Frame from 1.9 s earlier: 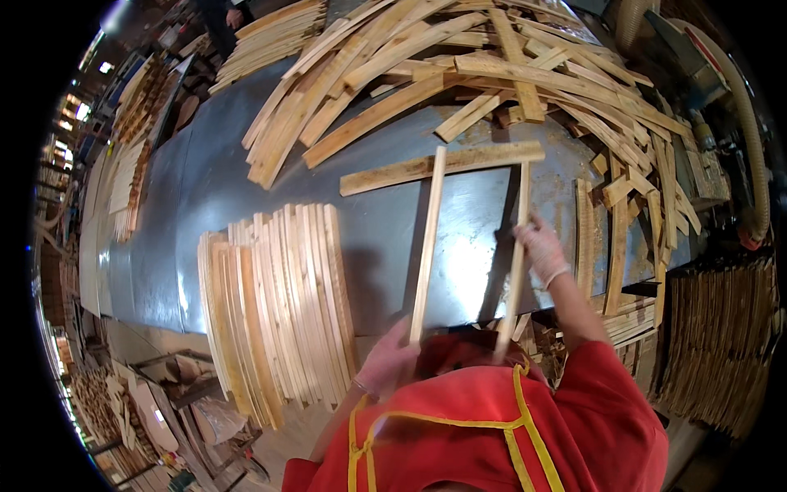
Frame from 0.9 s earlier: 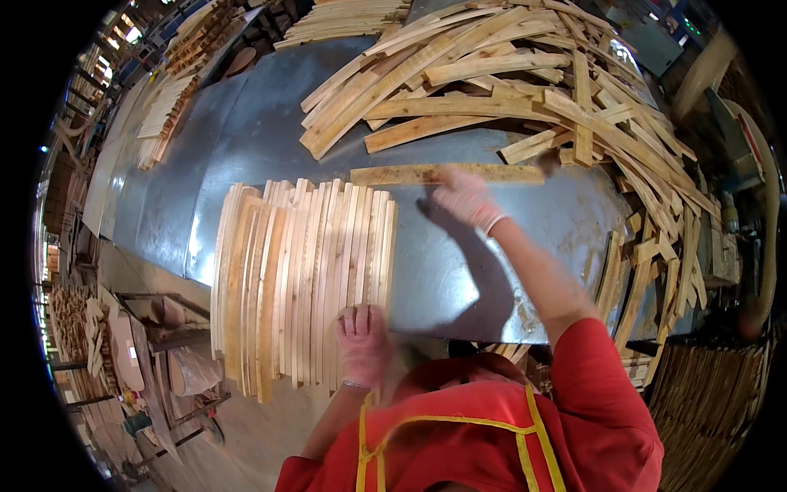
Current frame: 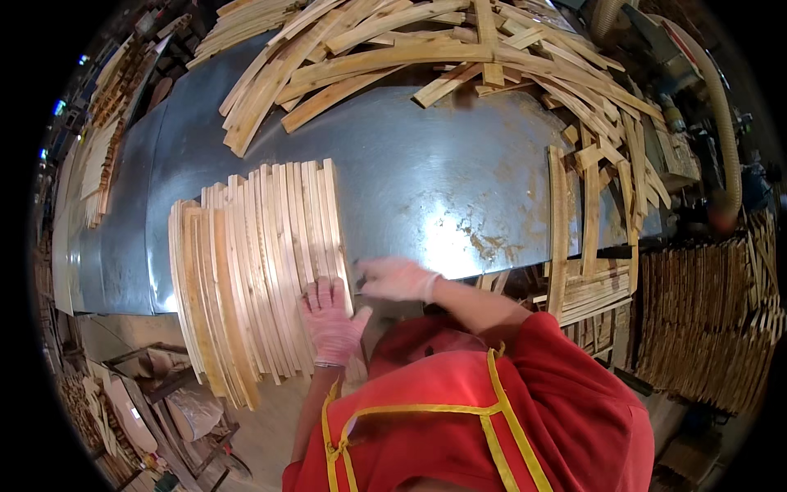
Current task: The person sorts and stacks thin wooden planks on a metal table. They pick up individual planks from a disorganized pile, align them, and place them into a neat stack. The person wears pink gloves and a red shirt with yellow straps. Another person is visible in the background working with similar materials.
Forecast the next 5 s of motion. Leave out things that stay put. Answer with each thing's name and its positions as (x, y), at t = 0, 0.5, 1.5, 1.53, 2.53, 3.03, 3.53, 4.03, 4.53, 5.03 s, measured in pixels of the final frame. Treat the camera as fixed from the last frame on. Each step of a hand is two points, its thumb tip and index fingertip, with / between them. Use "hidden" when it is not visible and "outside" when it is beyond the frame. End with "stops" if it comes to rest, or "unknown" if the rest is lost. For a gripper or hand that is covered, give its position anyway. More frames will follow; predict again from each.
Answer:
tan wooden plank: (558, 234) (466, 244) (346, 224) (346, 224) hidden hidden hidden hidden hidden hidden
bundle of pale wooden planks: hidden hidden hidden hidden (375, 238) (367, 233) (299, 73) (340, 251) (336, 251) (307, 282)
left hand: (361, 307)/(337, 278) (364, 308)/(340, 278) (371, 312)/(355, 290) (370, 309)/(354, 287) (374, 354)/(353, 337) (353, 246)/(321, 252) (271, 203)/(195, 182) (299, 294)/(290, 269) (356, 366)/(360, 367) (322, 377)/(332, 369)
right hand: (373, 278)/(376, 263) (460, 245)/(467, 233) (402, 169)/(402, 135) (410, 173)/(409, 138) (395, 204)/(408, 181) (370, 204)/(380, 195) (353, 101)/(384, 32) (396, 262)/(393, 232) (365, 277)/(361, 238) (313, 259)/(336, 224)

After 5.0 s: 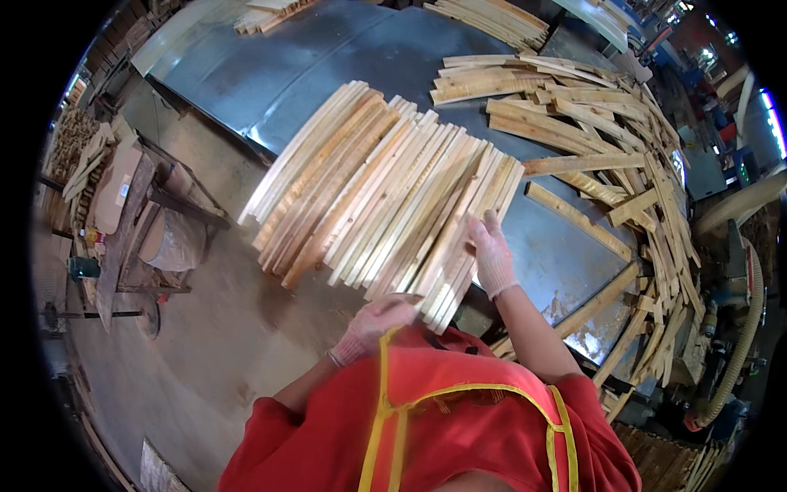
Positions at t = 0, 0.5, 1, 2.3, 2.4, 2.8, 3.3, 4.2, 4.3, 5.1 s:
bundle of pale wooden planks: (449, 231) (475, 208) (457, 208) hidden hidden hidden hidden hidden hidden hidden
thin wooden plank: (450, 228) (421, 259) hidden hidden hidden hidden hidden hidden hidden hidden
orange-brown wooden plank: hidden hidden hidden (572, 116) (572, 116) (543, 125) (469, 95) (346, 89) (351, 92) hidden
golden wooden plank: hidden hidden hidden (541, 125) (541, 125) (541, 125) (543, 132) (358, 105) (361, 108) hidden
left hand: (407, 307)/(413, 308) (408, 267)/(409, 249) (352, 220)/(336, 191) (298, 155)/(296, 126) (298, 151)/(294, 124) (407, 174)/(411, 144) (392, 153)/(395, 137) (339, 173)/(330, 144) (334, 177)/(331, 143) (435, 202)/(445, 166)
right hand: (466, 220)/(485, 214) (461, 262)/(440, 246) (470, 245)/(491, 228) (400, 98)/(413, 95) (489, 116)/(512, 114) (517, 158)/(523, 163) (542, 135)/(549, 149) (342, 156)/(342, 157) (346, 158)/(349, 157) (535, 212)/(539, 206)

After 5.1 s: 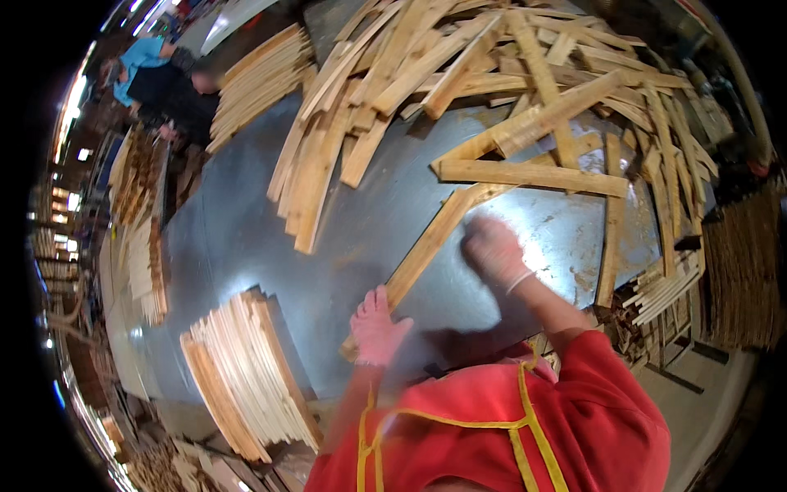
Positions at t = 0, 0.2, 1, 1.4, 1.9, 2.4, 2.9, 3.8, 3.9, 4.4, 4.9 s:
golden wooden plank: (412, 264) (405, 274) (306, 366) (306, 366) hidden hidden hidden hidden hidden hidden hidden
tan wooden plank: (531, 176) (534, 177) (393, 297) (341, 329) (299, 340) hidden hidden hidden hidden hidden hidden
orange-brown wooden plank: hidden hidden (421, 234) (421, 234) (392, 270) (401, 263) (369, 269) hidden hidden hidden hidden
reddish wooden plank: hidden hidden hidden hidden hidden (465, 49) (383, 294) (294, 368) (294, 368) (294, 368) hidden
golden wooden plank: hidden hidden hidden hidden hidden (586, 143) (586, 143) (562, 193) (516, 213) (456, 257) (304, 345)
tan wooden plank: hidden hidden hidden hidden hidden hidden hidden (487, 123) (487, 123) (438, 164) (338, 302)
left hand: (405, 321)/(377, 287) (396, 317)/(376, 288) (344, 369)/(316, 352) (339, 362)/(320, 354) (317, 382)/(293, 371) (378, 302)/(350, 280) (403, 338)/(411, 331) (381, 343)/(353, 318) (409, 330)/(384, 299) (433, 331)/(420, 303) (334, 395)/(313, 384)
right hand: (479, 239)/(477, 223) (540, 180)/(535, 148) (376, 277)/(383, 277) (380, 308)/(381, 303) (420, 259)/(407, 244) (495, 128)/(509, 100) (408, 365)/(407, 355) (534, 229)/(562, 210) (480, 265)/(513, 241) (488, 166)/(486, 142) (439, 282)/(447, 272)

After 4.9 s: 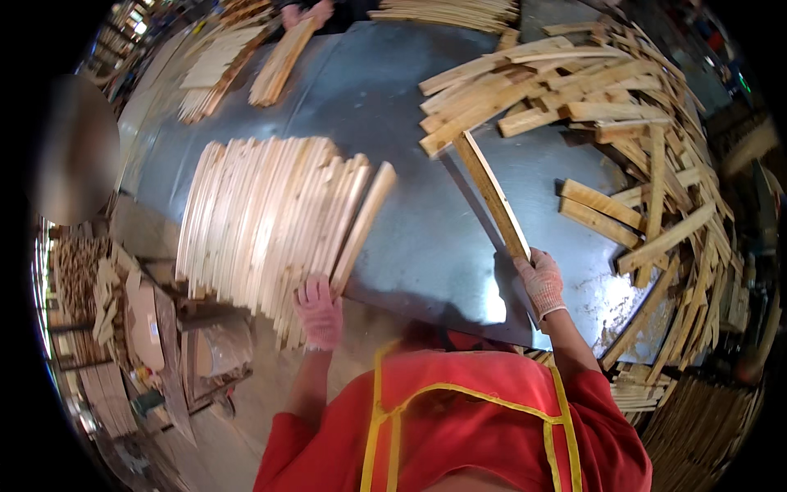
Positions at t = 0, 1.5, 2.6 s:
left hand: (337, 300)/(324, 276) (410, 269)/(401, 245) (320, 315)/(305, 298)
right hand: (517, 260)/(524, 258) (620, 204)/(624, 177) (408, 208)/(409, 182)

